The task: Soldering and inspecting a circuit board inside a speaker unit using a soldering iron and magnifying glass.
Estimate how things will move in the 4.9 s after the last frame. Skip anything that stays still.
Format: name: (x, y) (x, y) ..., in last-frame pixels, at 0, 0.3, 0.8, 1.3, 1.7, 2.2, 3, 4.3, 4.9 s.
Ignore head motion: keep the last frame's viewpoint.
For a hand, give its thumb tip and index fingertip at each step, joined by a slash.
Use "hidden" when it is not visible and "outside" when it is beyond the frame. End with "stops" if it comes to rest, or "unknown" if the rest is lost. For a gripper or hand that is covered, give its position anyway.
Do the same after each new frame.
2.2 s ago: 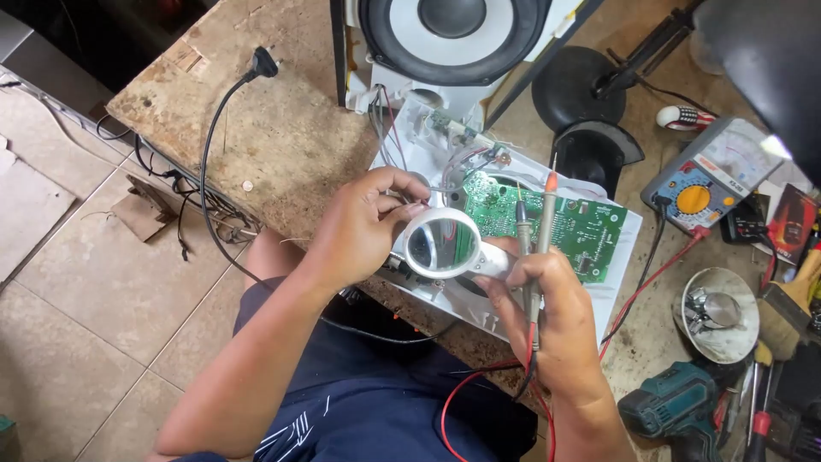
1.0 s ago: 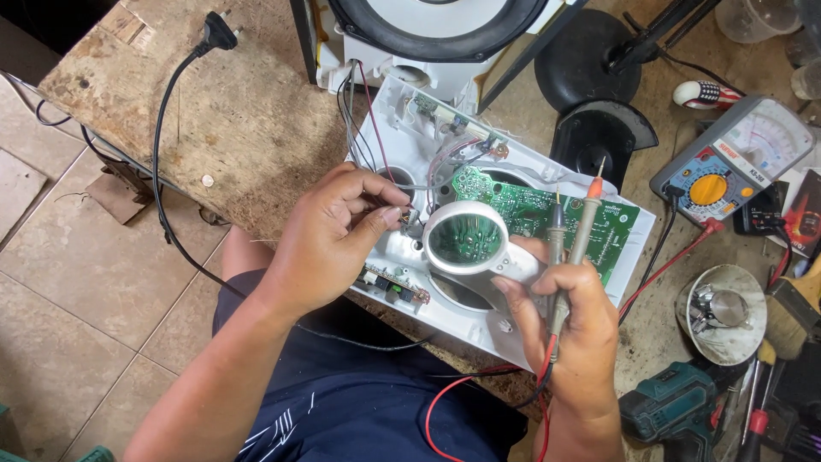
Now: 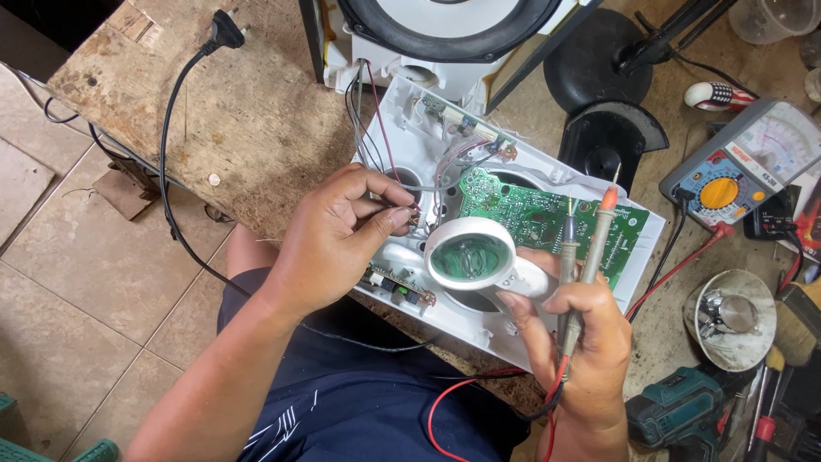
white magnifying glass: (480, 258) (460, 268) (498, 254) (489, 259) (491, 260) (490, 261) (494, 259) stops
pair of multimeter probes: (581, 261) (562, 266) (602, 263) (592, 263) (596, 263) (595, 264) (600, 264) stops
right hand: (508, 297)/(552, 309) (491, 308)/(535, 315) (524, 299)/(572, 314) (514, 300)/(562, 313) (516, 303)/(567, 313) (514, 305)/(566, 318) (518, 304)/(568, 317) stops

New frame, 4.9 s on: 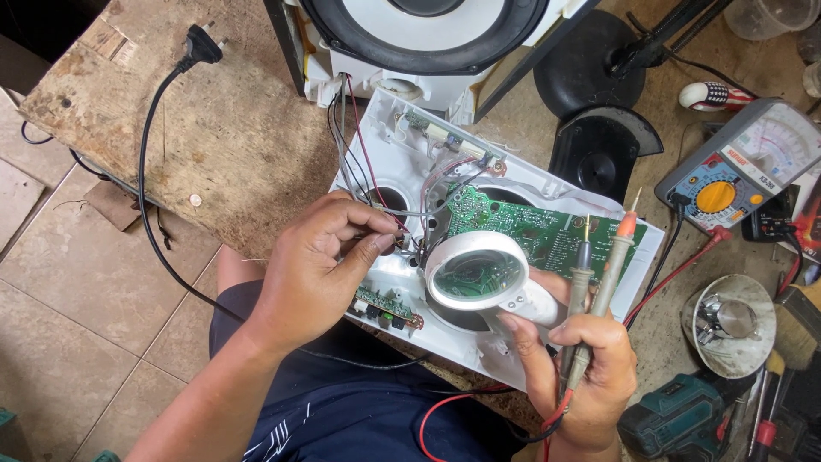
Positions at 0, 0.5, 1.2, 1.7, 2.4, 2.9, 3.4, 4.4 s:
white magnifying glass: (486, 276) (494, 277) (452, 285) (555, 250) (571, 243) (580, 251) (702, 288) hidden
pair of multimeter probes: (594, 284) (602, 283) (553, 285) (645, 293) (650, 294) (660, 296) (777, 357) (557, 196)
green circuit board: (545, 237) (545, 237) (545, 237) (545, 237) (545, 237) (545, 237) (545, 237) (499, 240)
wire bundle with white connector: (381, 212) (380, 214) (380, 214) (381, 223) (410, 212) (386, 192) (387, 194) (402, 190)
left hand: (390, 238)/(393, 230) (386, 240)/(392, 232) (390, 240)/(393, 231) (394, 257)/(401, 209) (448, 224)/(448, 230) (400, 170)/(410, 193) (420, 196)/(403, 208) (417, 240)/(431, 178)
right hand: (510, 324)/(559, 338) (518, 320)/(570, 342) (481, 329)/(529, 342) (564, 305)/(616, 323) (572, 297)/(628, 317) (578, 303)/(631, 323) (684, 337)/(744, 366) (529, 286)/(541, 247)

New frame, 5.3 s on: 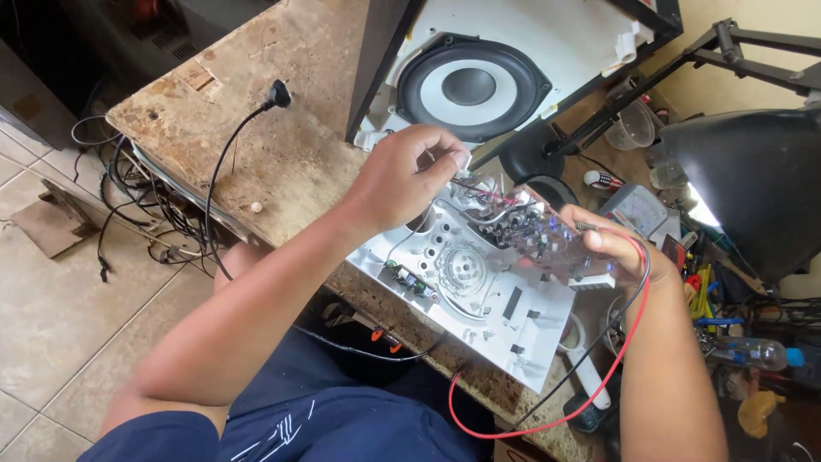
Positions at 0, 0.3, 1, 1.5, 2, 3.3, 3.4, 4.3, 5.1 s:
pair of multimeter probes: (585, 227) (588, 221) (572, 254) (585, 258) (572, 253) (551, 256) (554, 257) (539, 256) (514, 264)
green circuit board: (539, 236) (541, 225) (502, 250) (516, 249) (504, 240) (492, 245) (494, 245) (484, 256) (515, 271)
wire bundle with white connector: (443, 163) (450, 151) (462, 208) (472, 213) (463, 204) (456, 214) (457, 215) (448, 218) (437, 221)
left hand: (461, 154)/(464, 154) (462, 145)/(466, 144) (467, 213)/(469, 217) (482, 215)/(477, 216) (472, 214)/(474, 210) (462, 219)/(470, 193) (465, 219)/(473, 189) (458, 223)/(467, 211) (454, 241)/(466, 224)
right hand: (584, 241)/(559, 243) (587, 223)/(528, 210) (505, 296)/(547, 274) (503, 283)/(553, 273) (491, 276)/(532, 268) (494, 284)/(523, 273) (495, 284)/(525, 273) (491, 304)/(517, 282) (456, 269)/(486, 256)

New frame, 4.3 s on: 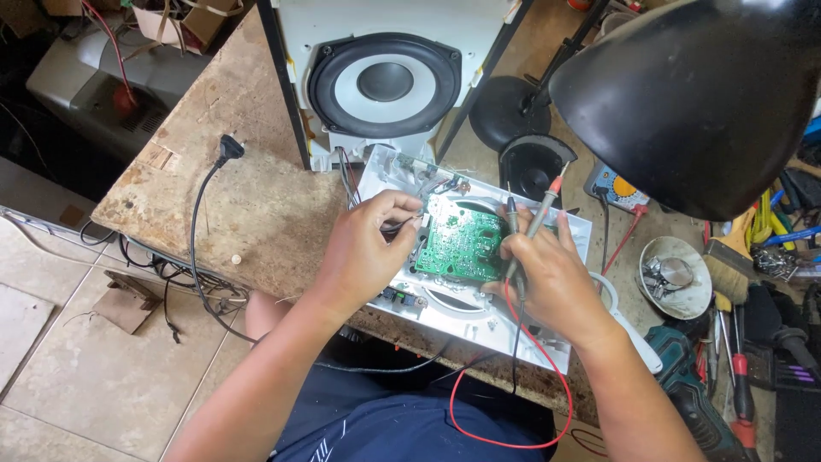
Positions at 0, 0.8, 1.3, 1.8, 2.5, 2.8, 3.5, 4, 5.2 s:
pair of multimeter probes: (526, 228) (473, 253) (452, 252) (449, 251) (450, 294) (436, 299) (464, 299) (446, 297) (433, 274)
green circuit board: (468, 244) (497, 250) stops
wire bundle with white connector: (402, 222) (378, 233) (374, 235) (385, 228) (377, 229) (374, 228) stops
left hand: (413, 224)/(420, 208) (403, 247)/(408, 227) (391, 239)/(379, 217) (398, 240)/(378, 223) (386, 234)/(377, 227) (386, 236)/(376, 233) (397, 247)/(370, 211) (380, 243)/(374, 222) (382, 233)/(385, 226)
right hand: (490, 291)/(507, 262) (413, 275)/(440, 254) (401, 254)/(424, 250) (407, 259)/(423, 257) (426, 321)/(421, 309) (416, 320)/(408, 311) (443, 308)/(436, 294) (421, 301)/(419, 279) (404, 277)/(397, 261)

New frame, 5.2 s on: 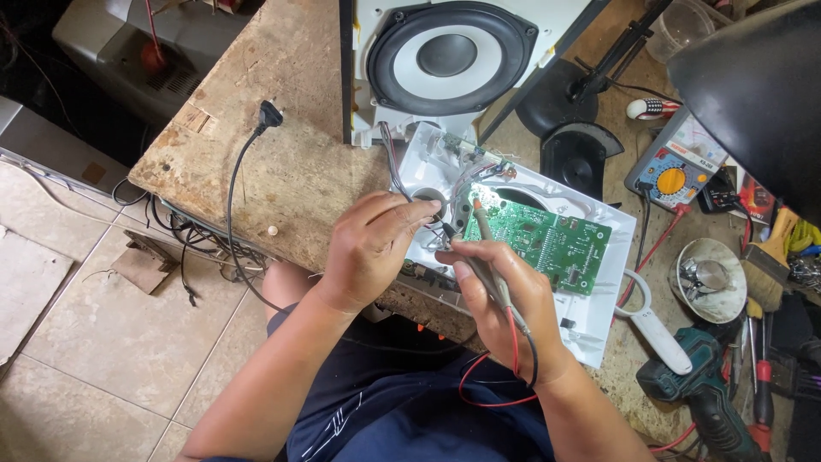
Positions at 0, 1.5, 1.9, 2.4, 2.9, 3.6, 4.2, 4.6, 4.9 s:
white magnifying glass: (645, 320) (526, 228) (459, 246) (471, 256) (483, 276) (470, 240) (457, 175) (463, 195) (488, 197)
pair of multimeter probes: (486, 263) hidden (549, 265) (564, 269) (585, 286) (561, 250) (507, 204) (504, 209) (521, 234)
wire bundle with white connector: (418, 210) (400, 164) (412, 188) (420, 192) (420, 187) (416, 192) (408, 193) (416, 205) (415, 203)
left hand: (429, 215)/(436, 209) (425, 200)/(435, 191) (426, 218)/(423, 221) (441, 209)/(435, 212) (431, 200)/(433, 207) (434, 212)/(444, 191) (438, 220)/(440, 215) (446, 228)/(441, 208) (439, 224)/(423, 188)
right hand: (455, 263)/(448, 246) (476, 264)/(510, 255) (474, 300)/(515, 293) (486, 302)/(531, 298) (498, 311)/(550, 324) (482, 289)/(529, 276) (454, 232)/(509, 216) (455, 246)/(507, 222) (460, 247)/(514, 226)

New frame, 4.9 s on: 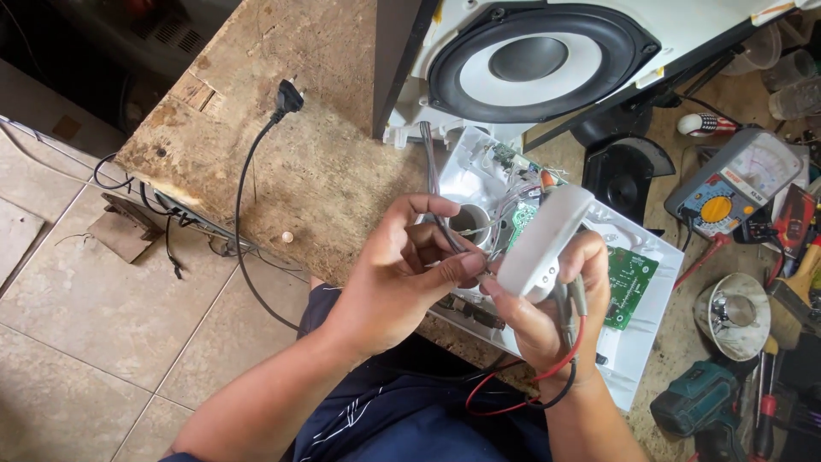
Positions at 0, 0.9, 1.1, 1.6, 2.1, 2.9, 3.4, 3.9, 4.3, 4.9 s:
white magnifying glass: (543, 246) (532, 233) (513, 285) (518, 367) (531, 371) (539, 388) (527, 361) (522, 359) stops
pair of multimeter probes: (570, 285) (586, 260) (604, 302) (633, 361) (645, 365) (668, 386) (643, 357) (636, 357) stops
left hand: (475, 262)/(456, 213) (483, 276)/(453, 214) (476, 269)/(436, 197) (474, 263)/(436, 191) (476, 257)/(443, 191) (467, 245)/(466, 227) (484, 249)/(486, 227) (474, 262)/(468, 218) stops
right hand: (495, 290)/(562, 274) (515, 286)/(580, 279) (516, 347)/(585, 340) (566, 438)/(605, 428) (578, 428)/(614, 425) (507, 313)/(531, 314) (543, 383)/(617, 409) (527, 394)/(604, 418) (535, 417)/(599, 419) (533, 414)/(594, 418)

